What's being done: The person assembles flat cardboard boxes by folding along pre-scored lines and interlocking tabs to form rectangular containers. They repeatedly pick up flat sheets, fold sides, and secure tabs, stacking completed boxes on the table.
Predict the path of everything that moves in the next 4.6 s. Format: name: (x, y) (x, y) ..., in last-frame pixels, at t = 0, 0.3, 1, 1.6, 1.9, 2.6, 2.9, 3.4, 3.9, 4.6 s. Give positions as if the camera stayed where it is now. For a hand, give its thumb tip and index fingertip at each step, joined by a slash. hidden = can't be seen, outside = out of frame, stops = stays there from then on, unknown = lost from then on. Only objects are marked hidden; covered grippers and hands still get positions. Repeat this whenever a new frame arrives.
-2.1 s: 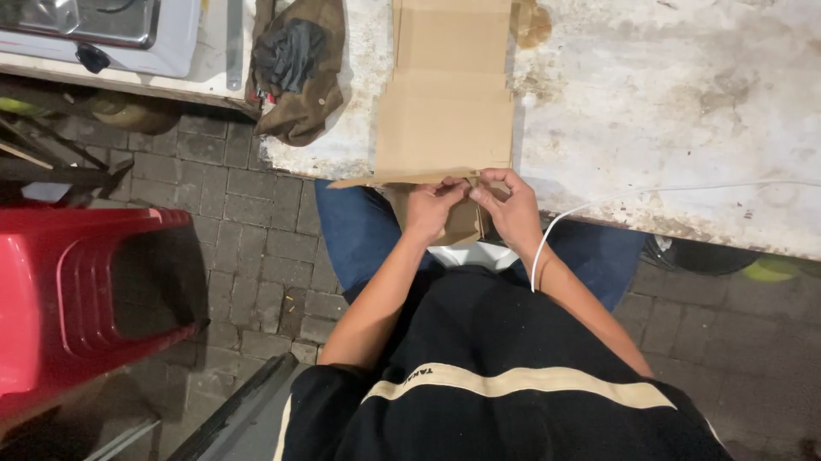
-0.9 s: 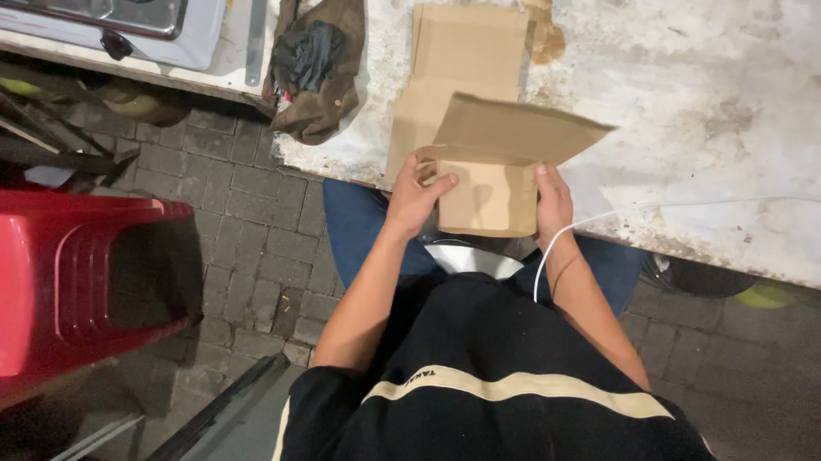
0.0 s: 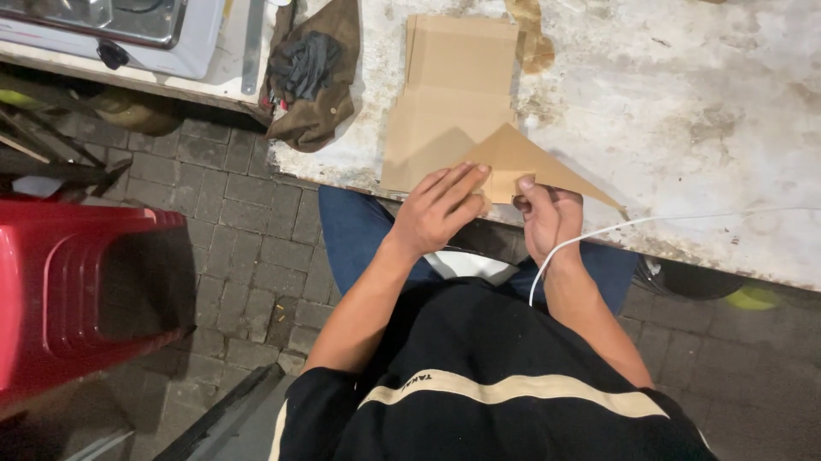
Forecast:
brown cardboard box: (516, 173) (515, 171) (529, 205) (535, 209) (512, 190) (489, 171) (485, 184) (463, 187) (431, 200) (444, 204)
left hand: (491, 206)/(483, 198) (479, 198)/(485, 193) (487, 188)/(486, 188) (493, 200)/(495, 201) (483, 188)/(480, 181) (435, 163)/(436, 146) (447, 176)/(449, 176) (490, 173)/(463, 155) (467, 189)/(458, 180) (478, 192)/(462, 195)
right hand: (520, 179)/(525, 178) (527, 181)/(528, 182) (502, 193)/(502, 183) (504, 196)/(497, 185) (481, 195)/(491, 171) (540, 176)/(528, 168) (523, 173)/(523, 179) (512, 184)/(515, 164) (485, 190)/(488, 189) (487, 190)/(490, 192)

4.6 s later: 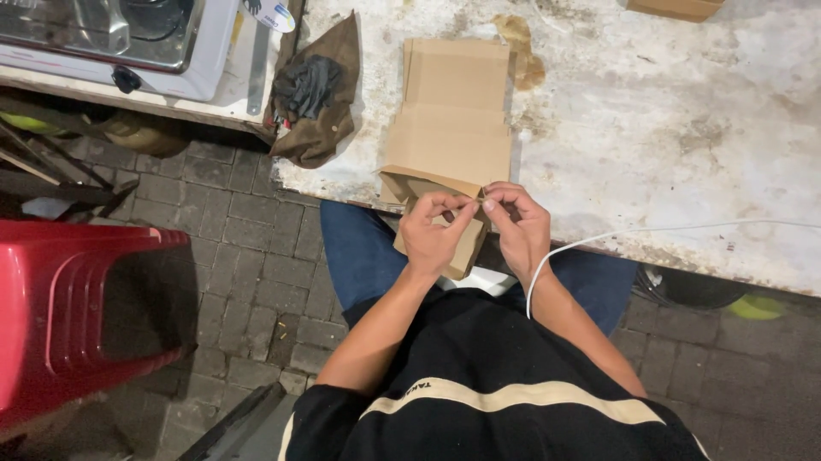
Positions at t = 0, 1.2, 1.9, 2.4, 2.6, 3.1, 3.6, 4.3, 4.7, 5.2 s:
brown cardboard box: (443, 215) (447, 227) (478, 199) (471, 160) (490, 165) (495, 197) (492, 206) (461, 195) (468, 204) (447, 178)
left hand: (475, 203)/(460, 206) (463, 212)/(476, 213) (425, 174)/(417, 162) (474, 197)/(471, 195) (482, 201)/(481, 197) (482, 198)/(482, 196) (478, 195)/(479, 196) (482, 212)/(487, 195) (474, 204)/(478, 179) (387, 176)/(372, 151)
right hand: (484, 201)/(487, 203) (471, 213)/(480, 193) (548, 165)/(570, 164) (487, 192)/(496, 187) (503, 192)/(498, 197) (491, 197)/(494, 198) (487, 201)/(488, 199) (489, 202)/(484, 201) (472, 200)/(467, 209) (490, 208)/(514, 193)

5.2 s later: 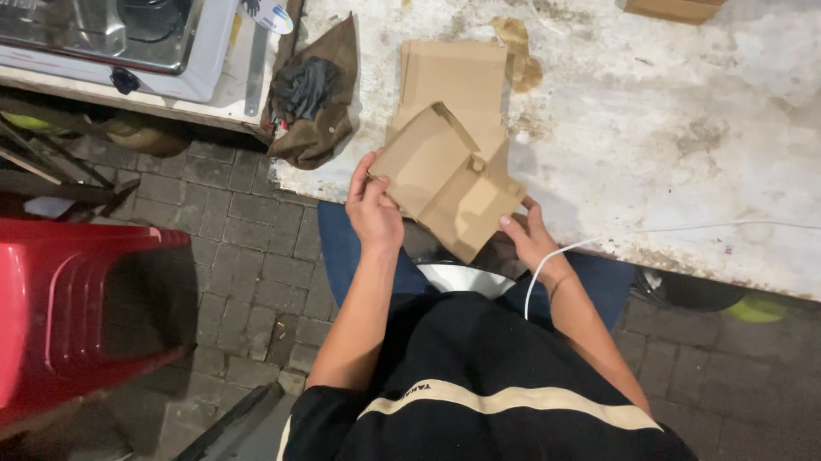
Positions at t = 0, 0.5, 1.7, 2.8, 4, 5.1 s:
brown cardboard box: (445, 181) (475, 182) (483, 186) (686, 27) (659, 57) (659, 57)
brown cardboard box: (452, 96) (452, 96) (452, 96) (452, 96) (440, 126) (430, 150)
left hand: (386, 178)/(370, 153) (444, 207)/(442, 186) (482, 242)/(489, 244) (445, 217)/(447, 202) (493, 203)/(486, 202) (457, 235)/(457, 229)
right hand: (489, 211)/(513, 196) (489, 210)/(496, 180) (491, 200)/(523, 186) (663, 42)/(674, 70) (525, 203)/(533, 197) (475, 225)/(478, 228)

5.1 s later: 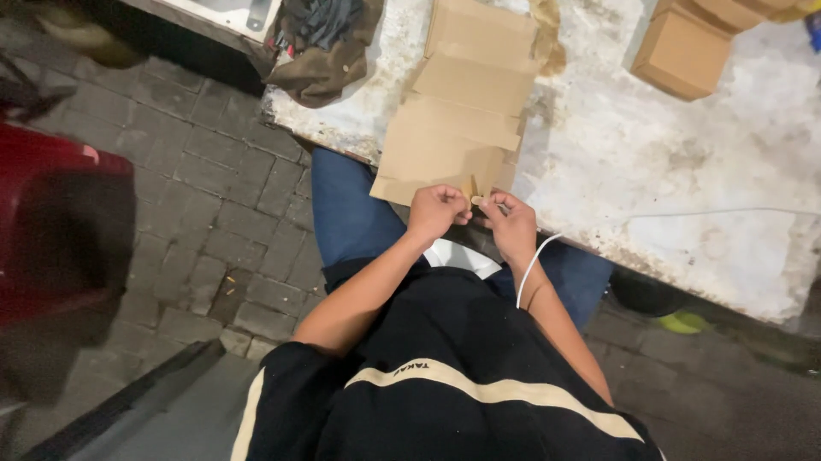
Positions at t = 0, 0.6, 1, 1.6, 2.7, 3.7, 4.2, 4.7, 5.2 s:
brown cardboard box: (459, 109) (458, 130) (476, 130) (476, 121) (501, 110) (486, 141) (464, 153) (458, 167) (450, 175)
left hand: (465, 204)/(466, 199) (481, 210)/(474, 199) (489, 202)/(487, 216) (425, 183)/(422, 178) (468, 194)/(464, 177) (498, 157)/(483, 156) (477, 157)/(475, 156) (487, 187)/(487, 184) (484, 192)/(487, 184)
right hand: (483, 198)/(484, 202) (481, 204)/(482, 208) (471, 208)/(483, 210) (545, 176)/(547, 173) (478, 202)/(482, 193) (488, 195)/(518, 172) (486, 207)/(488, 200) (502, 184)/(501, 189) (498, 186)/(494, 192)

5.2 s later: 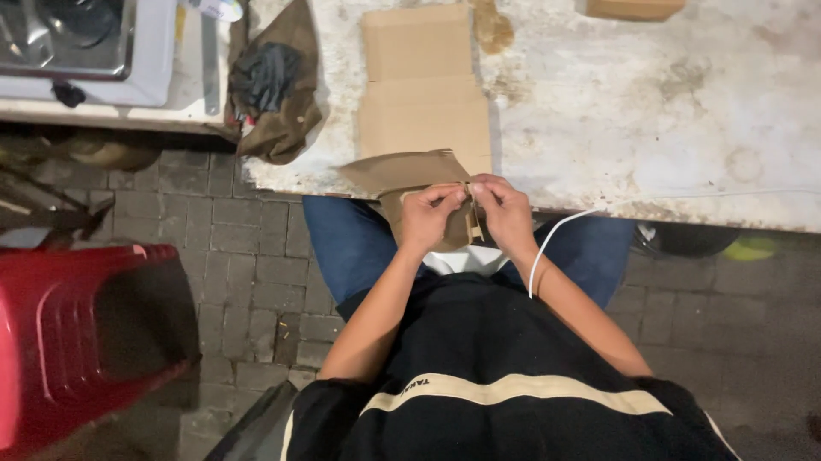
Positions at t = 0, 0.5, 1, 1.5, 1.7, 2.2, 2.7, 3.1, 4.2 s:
brown cardboard box: (421, 192) (426, 190) (476, 149) (536, 182) (540, 181) (557, 201) (531, 203) (505, 194) (467, 182)
left hand: (462, 195)/(463, 187) (469, 200)/(471, 194) (425, 174)/(403, 154) (514, 204)/(514, 188) (511, 202)/(515, 192) (507, 187)/(503, 194) (496, 191)/(493, 195) (477, 197)/(476, 194) (422, 169)/(426, 158)
right hand: (473, 186)/(472, 192) (462, 193)/(472, 197) (511, 160)/(506, 173) (519, 169)/(521, 163) (530, 179)/(527, 178) (510, 187)/(519, 172) (508, 196)/(498, 182) (488, 197)/(481, 189) (511, 161)/(510, 143)

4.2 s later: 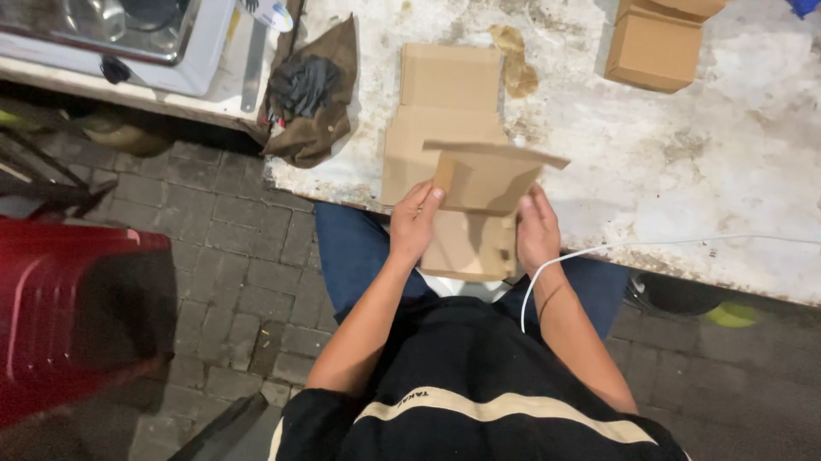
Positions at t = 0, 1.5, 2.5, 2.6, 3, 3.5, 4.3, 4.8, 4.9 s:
brown cardboard box: (480, 209) (459, 208) (429, 225) (445, 224) (472, 221) (510, 226) (538, 225) (538, 219) (527, 215)
left hand: (441, 190)/(446, 181) (507, 211)/(508, 211) (468, 221)/(473, 210) (451, 207)/(448, 200) (429, 186)/(428, 173) (493, 209)/(493, 207) (540, 215)/(540, 215) (539, 224)/(541, 220) (520, 222)/(520, 220)
right hand: (523, 196)/(523, 179) (509, 215)/(511, 213) (472, 213)/(474, 197) (489, 205)/(488, 192) (551, 184)/(570, 167) (504, 207)/(510, 212) (525, 221)/(526, 220) (510, 234)/(513, 224) (506, 231)/(509, 215)

